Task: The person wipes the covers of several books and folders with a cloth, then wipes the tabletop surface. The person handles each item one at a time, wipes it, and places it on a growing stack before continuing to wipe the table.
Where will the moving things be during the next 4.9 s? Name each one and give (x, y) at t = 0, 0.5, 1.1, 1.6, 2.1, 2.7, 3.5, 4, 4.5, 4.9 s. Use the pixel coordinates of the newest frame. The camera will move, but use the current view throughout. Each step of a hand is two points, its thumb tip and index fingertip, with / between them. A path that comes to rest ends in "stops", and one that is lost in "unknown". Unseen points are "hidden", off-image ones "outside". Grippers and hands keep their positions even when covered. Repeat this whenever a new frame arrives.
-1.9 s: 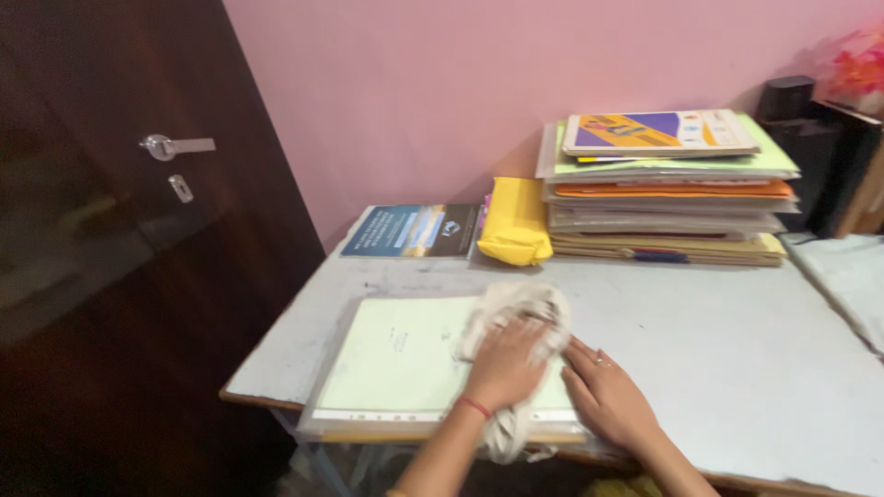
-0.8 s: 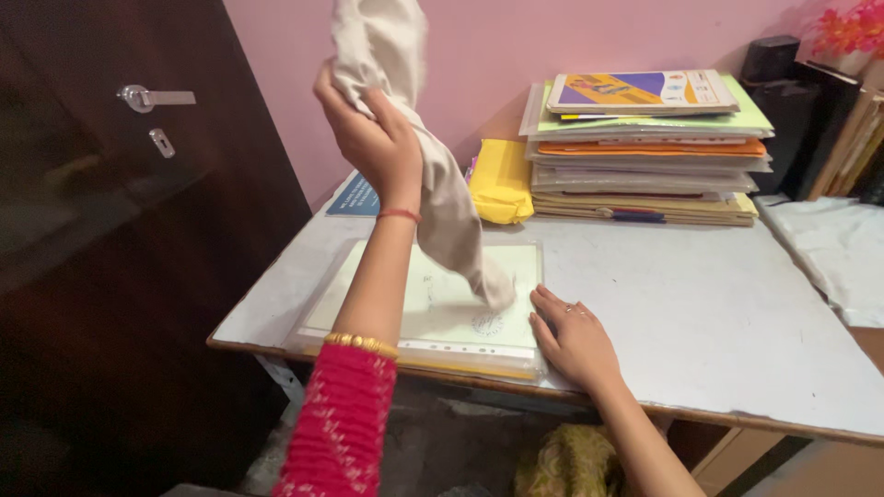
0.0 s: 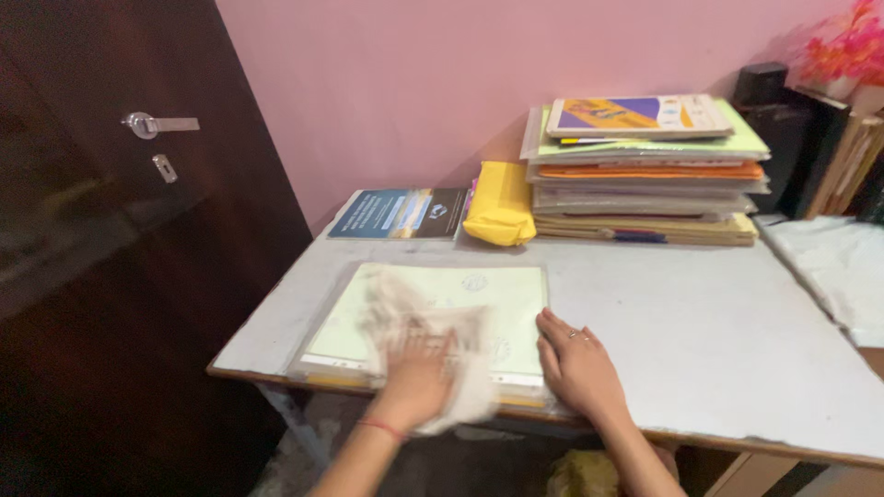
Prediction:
off-white cleaning cloth: (435, 352) (378, 293) (471, 369) (500, 293) (595, 277) (537, 358) (475, 342) (438, 343) (482, 365) (435, 400)
clear plastic folder with yellow and pale green papers: (428, 331) (428, 331) (428, 331) (439, 288) (515, 345) (504, 354) (517, 336) (522, 337) (508, 340) (514, 332)
left hand: (458, 368)/(452, 327) (400, 292)/(389, 278) (465, 418)/(481, 374) (483, 279)/(487, 278) (601, 301)/(594, 275) (563, 408)/(552, 359) (484, 395)/(478, 368) (424, 356)/(407, 335) (457, 390)/(455, 371) (433, 400)/(420, 367)
right hand: (544, 344)/(542, 318) (553, 349)/(544, 325) (546, 385)/(545, 354) (561, 324)/(569, 275) (610, 316)/(604, 318) (611, 326)/(625, 317) (622, 317)/(642, 309) (620, 316)/(640, 309) (578, 322)/(588, 283) (401, 368)/(396, 324)

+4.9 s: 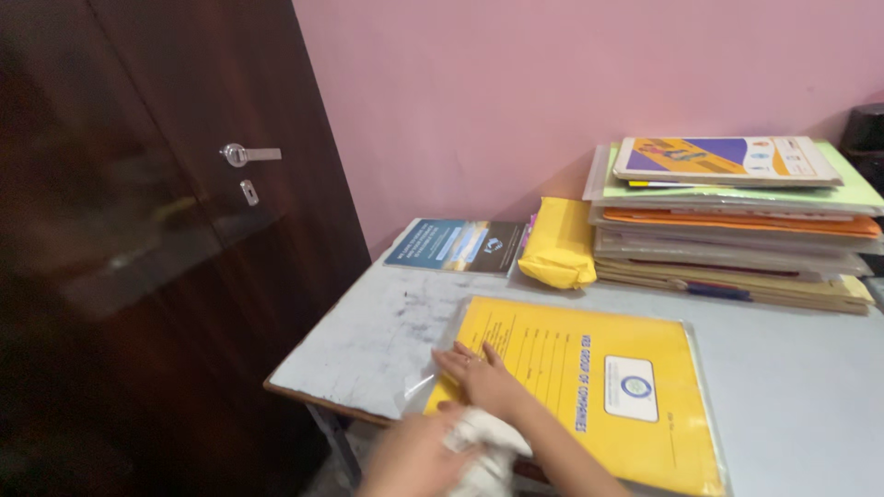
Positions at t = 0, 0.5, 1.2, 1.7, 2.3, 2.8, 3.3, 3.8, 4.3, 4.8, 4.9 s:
off-white cleaning cloth: (483, 453) (455, 340) (471, 423) (482, 434) (552, 450) (529, 350) (659, 285) (740, 406) (771, 200) (646, 332) (580, 332)
clear plastic folder with yellow and pale green papers: (573, 387) (584, 389) (596, 394) (590, 391) (654, 430) (775, 215) (785, 181) (653, 199) (715, 156) (713, 179) (713, 179)
left hand: (481, 453)/(469, 414) (468, 361)/(463, 341) (449, 493)/(468, 438) (471, 479)/(455, 412) (541, 487)/(543, 470) (562, 340)/(546, 319) (693, 347)/(630, 246) (702, 323)/(649, 279) (767, 167)/(768, 171) (645, 330)/(623, 310) (567, 321)/(551, 303)
right hand: (449, 410)/(447, 362) (467, 402)/(475, 398) (490, 365)/(499, 356) outside/(577, 422) outside/(637, 460) (826, 280)/(803, 255) (757, 273)/(717, 249) (669, 308)/(624, 270) (876, 321)/(865, 296) (733, 330)/(732, 308) (685, 330)/(685, 310)

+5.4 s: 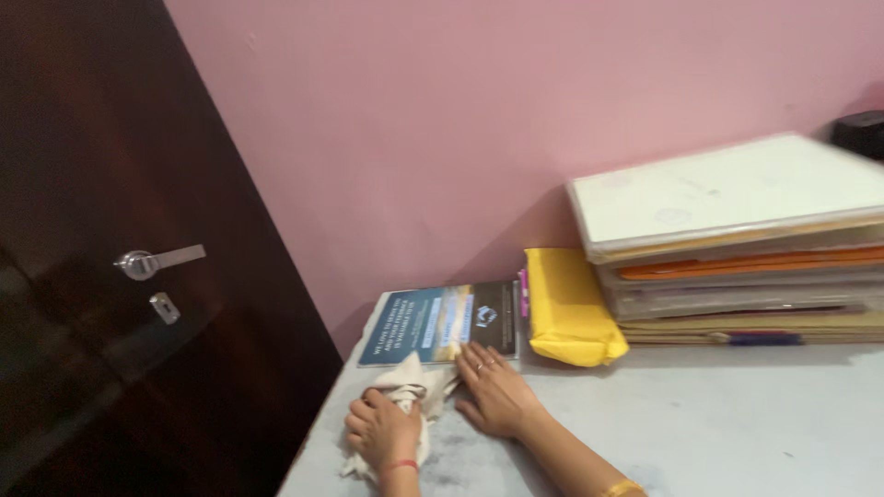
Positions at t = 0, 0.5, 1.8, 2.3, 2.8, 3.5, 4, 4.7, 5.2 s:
off-white cleaning cloth: (407, 396) (372, 399) (627, 422) (874, 496) outside (783, 407) (712, 466) (868, 464) outside
blue and black brochure: (439, 323) (451, 359) outside outside outside outside outside outside outside
left hand: (416, 400)/(370, 399) (351, 385)/(327, 412) (680, 443)/(632, 411) outside outside/(631, 483) (865, 444)/(802, 396) outside/(710, 452) outside/(862, 417) outside
right hand: (462, 403)/(464, 349) (475, 443)/(477, 403) outside outside outside outside outside outside outside

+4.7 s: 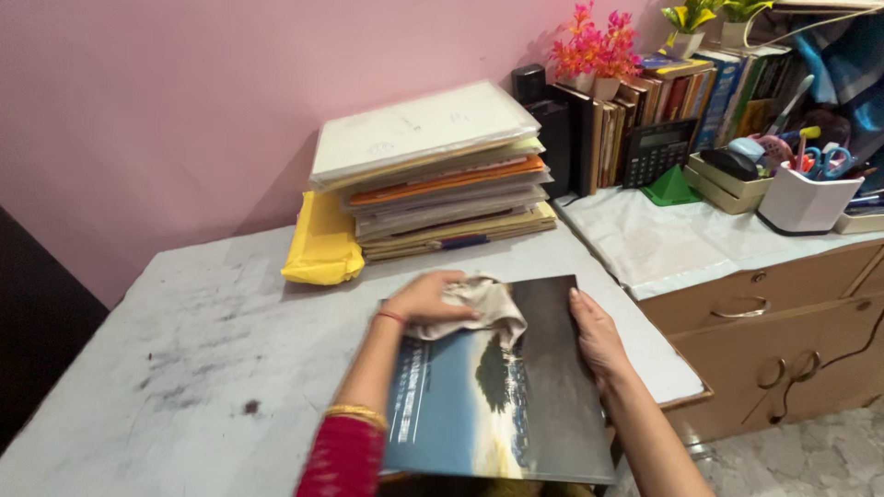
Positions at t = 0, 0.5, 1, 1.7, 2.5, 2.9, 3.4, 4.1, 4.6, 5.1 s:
off-white cleaning cloth: (472, 306) (443, 300) (489, 416) (331, 343) (276, 343) (253, 336) (289, 342) (285, 337) (177, 388) (179, 390)
blue and black brochure: (495, 384) (473, 315) (453, 357) (456, 330) (409, 332) (423, 214) (421, 123) stops
left hand: (482, 320)/(476, 279) (423, 321)/(430, 310) (501, 428)/(511, 387) (329, 325)/(322, 308) (231, 333)/(241, 325) (224, 327)/(238, 325) (241, 324)/(246, 320) (236, 324)/(239, 325) (102, 406)/(116, 415) (36, 447)/(18, 437)
right hand: (574, 293)/(552, 291) (630, 292)/(573, 292) (556, 317)/(560, 302) (563, 308)/(567, 297) (428, 353)/(412, 359) (429, 251)/(424, 255) (419, 172)/(464, 144) (342, 246)/(349, 197) (232, 352)/(245, 356) (275, 338)/(287, 305)

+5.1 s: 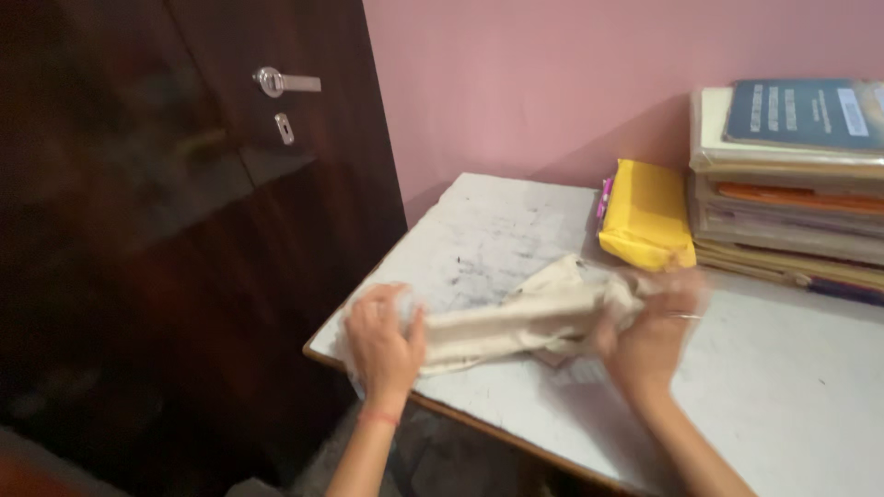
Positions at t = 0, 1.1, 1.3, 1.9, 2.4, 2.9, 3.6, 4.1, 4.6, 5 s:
off-white cleaning cloth: (518, 320) (519, 203) (520, 211) (619, 340) outside outside (496, 276) (519, 220) (528, 207) (465, 214)
left hand: (421, 310)/(410, 294) (517, 204)/(505, 189) (522, 219)/(510, 201) (624, 375)/(610, 336) outside outside (503, 240)/(495, 226) (500, 237)/(493, 233) (487, 233)/(480, 232) (480, 226)/(461, 218)
right hand: (606, 317)/(635, 291) (529, 206)/(535, 193) (532, 217)/(537, 204) (652, 386)/(649, 348) outside outside (508, 265)/(514, 238) (543, 225)/(545, 197) (547, 211)/(570, 189) (482, 223)/(485, 206)

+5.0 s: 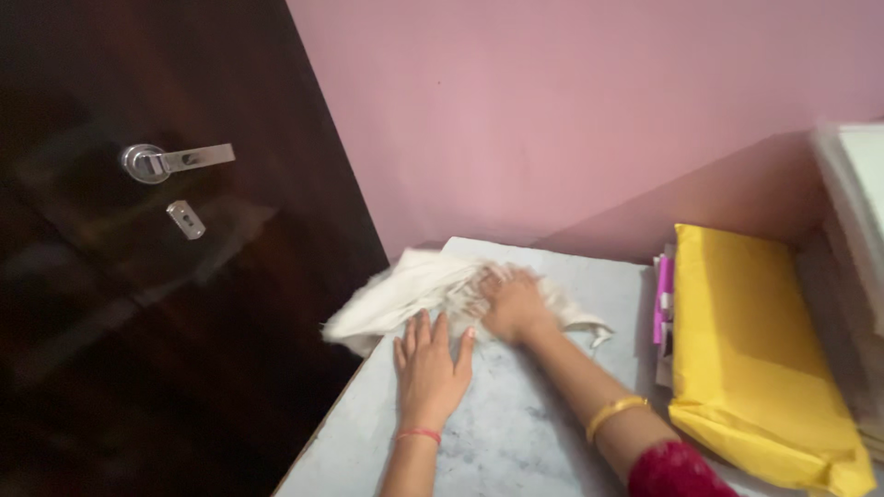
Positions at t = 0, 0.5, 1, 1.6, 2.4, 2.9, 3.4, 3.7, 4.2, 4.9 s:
off-white cleaning cloth: (449, 297) (568, 271) (496, 297) (479, 296) (463, 291) (450, 296) (448, 303) (400, 424) (585, 438) (579, 365)
left hand: (468, 338)/(439, 319) (470, 340)/(434, 320) (471, 365)/(434, 341) (522, 292)/(471, 269) (443, 288)/(419, 276) (449, 278)/(419, 268) (431, 297)/(405, 291) (383, 415)/(356, 386) outside/(407, 485) (383, 429)/(361, 409)
right hand: (474, 310)/(476, 280) (551, 267)/(580, 245) (475, 297)/(465, 279) (568, 281)/(574, 274) (566, 280)/(569, 281) (531, 278)/(538, 281) (525, 284)/(530, 289) (471, 354)/(481, 309) (542, 428)/(546, 384) (581, 311)/(625, 286)

